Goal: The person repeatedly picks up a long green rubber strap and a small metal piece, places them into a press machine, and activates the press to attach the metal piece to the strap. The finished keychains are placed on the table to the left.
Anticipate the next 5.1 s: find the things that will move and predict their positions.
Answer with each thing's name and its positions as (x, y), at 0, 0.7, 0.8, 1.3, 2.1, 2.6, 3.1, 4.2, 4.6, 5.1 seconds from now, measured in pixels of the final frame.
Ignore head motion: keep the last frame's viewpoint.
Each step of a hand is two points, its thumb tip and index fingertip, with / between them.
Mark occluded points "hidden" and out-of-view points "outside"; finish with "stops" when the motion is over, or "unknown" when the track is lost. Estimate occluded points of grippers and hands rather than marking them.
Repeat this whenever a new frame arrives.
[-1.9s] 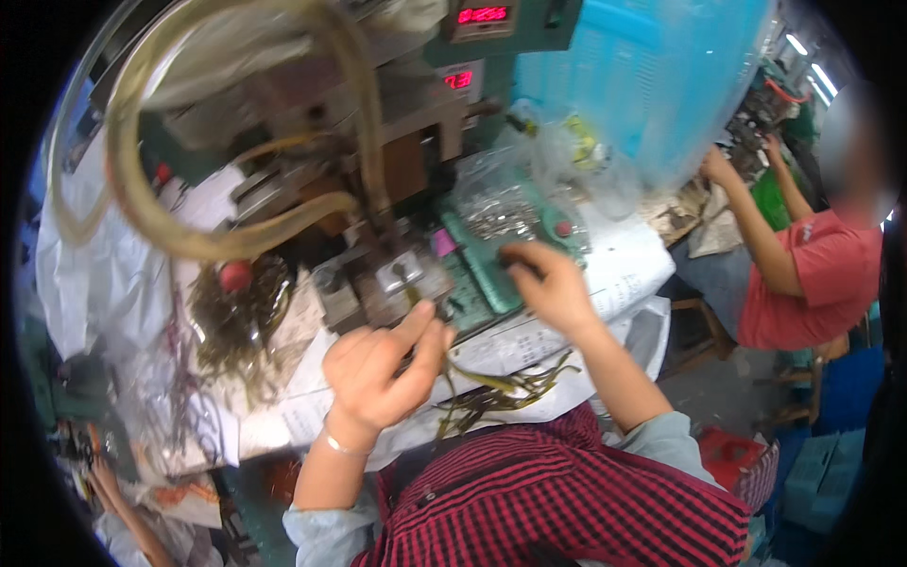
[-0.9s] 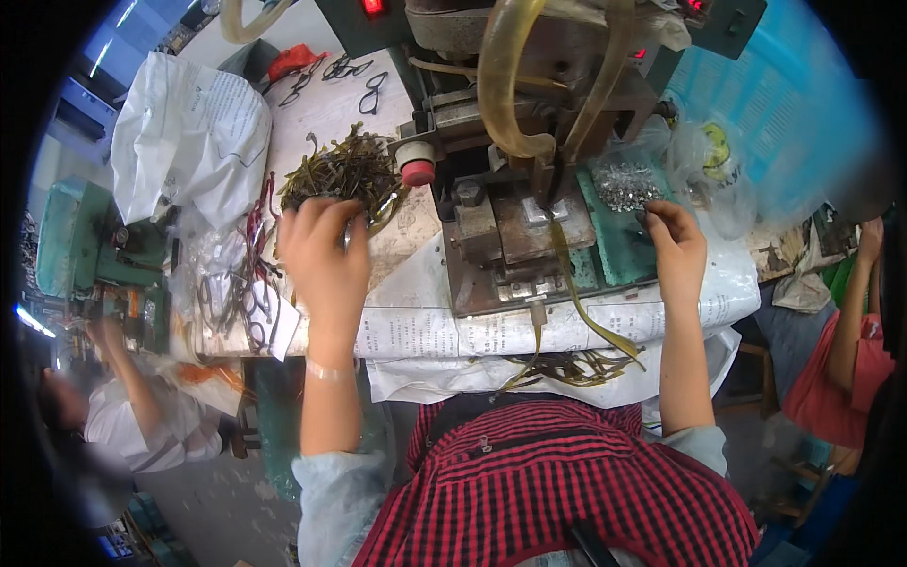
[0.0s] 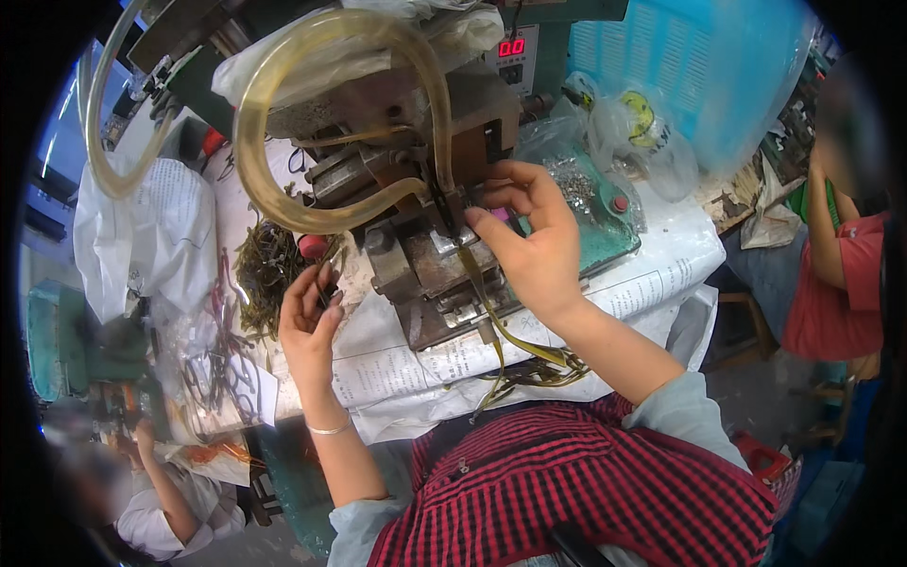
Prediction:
long olive-green strap: (327, 283) (502, 331) (501, 331) (500, 338) (498, 325) (498, 325) hidden hidden hidden hidden
long olive-green strap: hidden hidden hidden hidden hidden hidden (434, 383) (484, 321) stops
left hand: (335, 303)/(313, 269) (486, 324)/(499, 324) (482, 324)/(496, 325) (484, 334)/(492, 330) (329, 277)/(328, 275) (324, 272)/(316, 269) (406, 317)/(411, 306) (329, 272)/(323, 267) (314, 288)/(306, 278) (292, 286)/(291, 283)
right hand: (469, 220)/(485, 175) (586, 238)/(577, 215) (586, 230)/(579, 209) (576, 244)/(582, 238) (622, 238)/(620, 226) (468, 221)/(483, 181) (507, 240)/(495, 175) (554, 215)/(552, 204) (604, 240)/(603, 228) (465, 213)/(480, 180)

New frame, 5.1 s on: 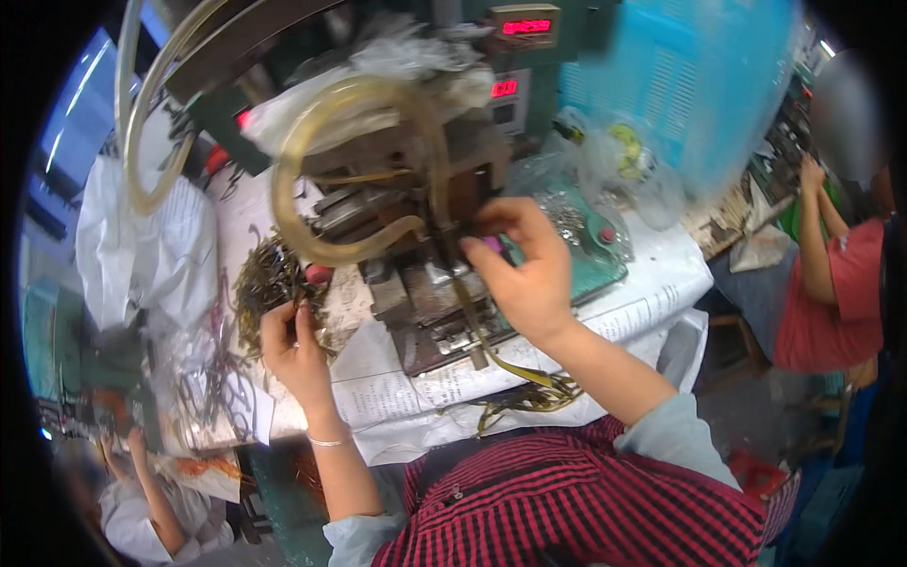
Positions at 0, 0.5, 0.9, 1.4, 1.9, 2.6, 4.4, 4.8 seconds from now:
long olive-green strap: (298, 305) (377, 330) (501, 358) (499, 344) (495, 340) (495, 340) hidden hidden
long olive-green strap: hidden hidden hidden hidden hidden (336, 312) (491, 345) (491, 345)
left hand: (296, 308)/(296, 306) (396, 318)/(388, 313) (495, 326)/(482, 325) (478, 358)/(477, 340) (316, 354)/(312, 349) (310, 310)/(315, 316) (323, 322)/(321, 312) (327, 327)/(333, 312)
right hand: (467, 245)/(481, 215) (485, 291)/(480, 221) (579, 231)/(574, 215) (564, 260)/(569, 254) (574, 229)/(570, 218) (474, 250)/(484, 209) (595, 264)/(591, 252) (519, 254)/(515, 238)

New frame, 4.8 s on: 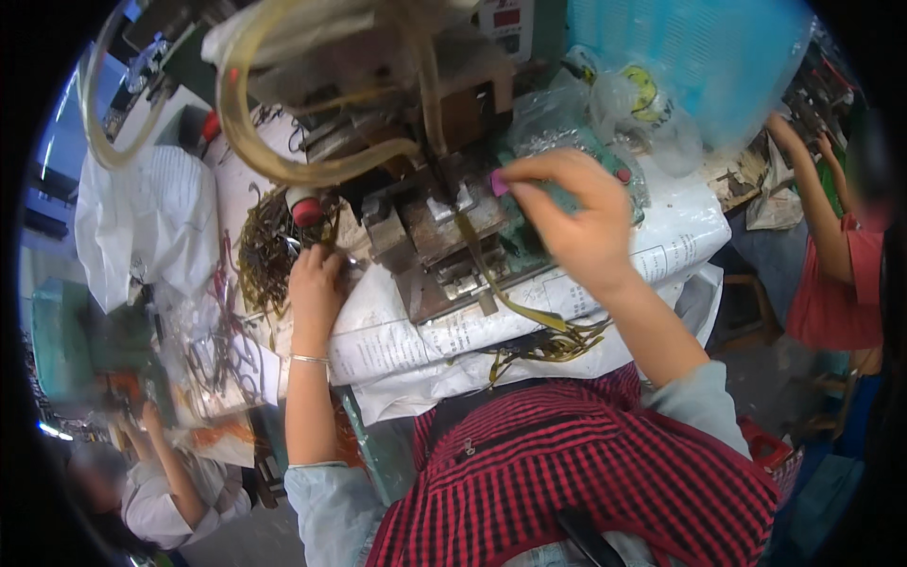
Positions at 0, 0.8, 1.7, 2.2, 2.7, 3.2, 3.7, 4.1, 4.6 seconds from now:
long olive-green strap: hidden (500, 306) (506, 285) (506, 285) (506, 285) hidden hidden hidden hidden
long olive-green strap: hidden hidden hidden (331, 237) (322, 244) (246, 263) (495, 295) (504, 283) (504, 283)
left hand: (330, 275)/(336, 259) (460, 244)/(494, 269) (434, 321)/(452, 326) (332, 243)/(330, 235) (318, 239)/(322, 243) (300, 226)/(289, 217) (493, 252)/(487, 257) (441, 335)/(436, 322) (335, 236)/(335, 230)
right hand: (525, 188)/(521, 172) (555, 175)/(535, 158) (580, 211)/(583, 206) (603, 205)/(605, 197) (485, 174)/(480, 156) (449, 223)/(463, 135) (601, 192)/(603, 169) (584, 205)/(588, 201) (582, 173)/(580, 162)

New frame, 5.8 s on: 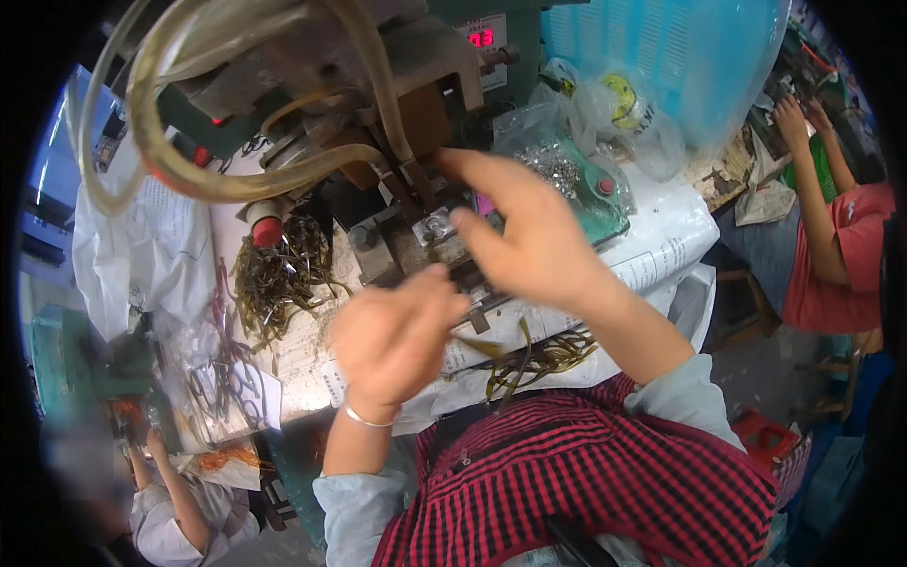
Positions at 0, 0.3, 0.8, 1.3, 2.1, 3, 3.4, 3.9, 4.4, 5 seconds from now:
long olive-green strap: (451, 329) (484, 312) (486, 301) (486, 301) hidden hidden hidden hidden hidden hidden
long olive-green strap: hidden hidden hidden hidden (294, 283) (484, 318) (485, 307) (485, 307) (485, 307) hidden
long olive-green strap: hidden hidden hidden hidden hidden hidden hidden (297, 281) (299, 286) (492, 309)
left hand: (445, 289)/(443, 288) (483, 281)/(482, 283) (440, 378)/(423, 366) (311, 270)/(320, 254) (276, 299)/(283, 287) (481, 295)/(479, 280) (246, 343)/(238, 332) (308, 288)/(303, 283) (287, 290)/(288, 289) (491, 280)/(479, 280)
right hand: (472, 214)/(456, 148) (580, 191)/(583, 164) (562, 217)/(564, 209) (564, 205)/(563, 196) (437, 226)/(450, 165) (563, 215)/(570, 211) (569, 195)/(572, 186) (579, 217)/(576, 204) (450, 209)/(463, 156) (565, 156)/(571, 122)

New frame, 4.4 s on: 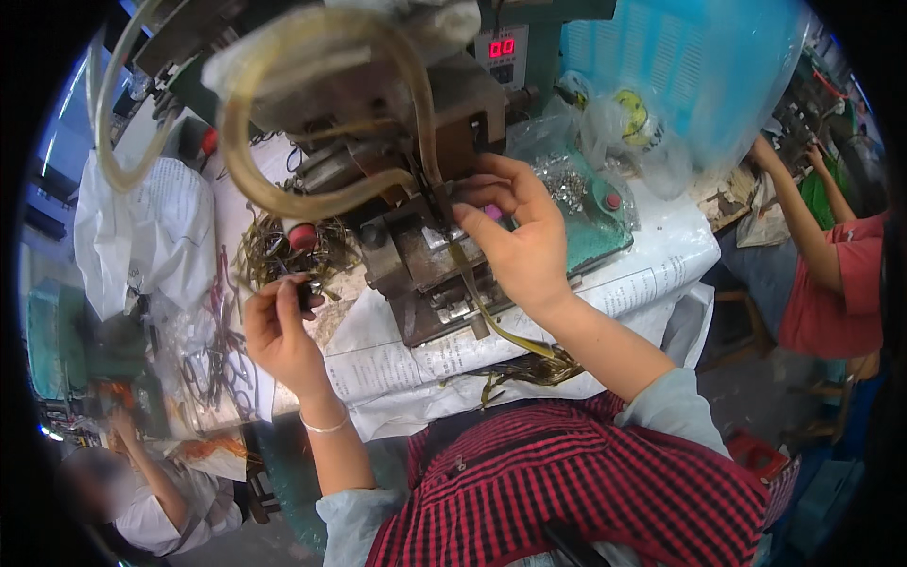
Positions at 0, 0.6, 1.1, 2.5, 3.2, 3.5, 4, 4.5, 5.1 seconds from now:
long olive-green strap: (300, 283) (492, 317) (498, 308) (483, 313) hidden hidden hidden hidden hidden
long olive-green strap: hidden hidden hidden (293, 290) (485, 319) (483, 312) (483, 312) (483, 312) hidden
long olive-green strap: hidden hidden hidden hidden hidden hidden (246, 288) (303, 292) (443, 350)
left hand: (288, 287)/(288, 286) (492, 288)/(481, 287) (480, 329)/(474, 314) (268, 299)/(276, 287) (480, 294)/(482, 293) (470, 351)/(470, 339) (249, 287)/(242, 297) (292, 300)/(292, 282) (455, 325)/(436, 316)
right hand: (455, 216)/(472, 164) (570, 169)/(579, 135) (560, 225)/(564, 220) (453, 220)/(473, 154) (584, 223)/(580, 197) (574, 228)/(577, 223) (572, 213)/(569, 204) (526, 221)/(518, 205) (453, 257)/(457, 174)

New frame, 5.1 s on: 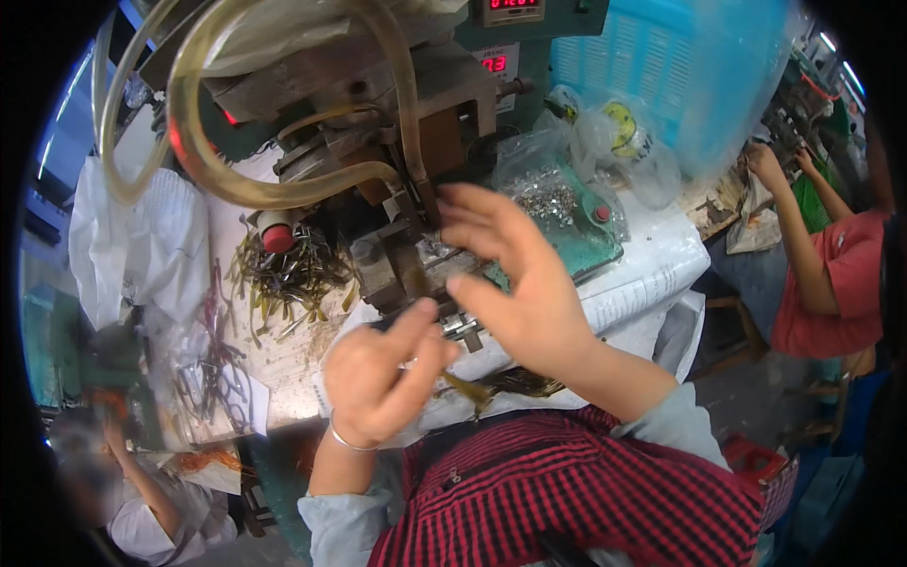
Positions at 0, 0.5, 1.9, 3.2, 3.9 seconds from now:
long olive-green strap: (439, 361) (488, 331) (474, 314) hidden hidden
long olive-green strap: hidden hidden (311, 292) (490, 322) (490, 322)
left hand: (451, 337)/(433, 329) (491, 315)/(484, 312) (307, 292)/(310, 294) (420, 372)/(411, 356) (252, 310)/(246, 319)
right hand: (450, 271)/(454, 188) (566, 230)/(568, 212) (459, 223)/(463, 191) (560, 223)/(568, 219) (565, 234)/(570, 230)

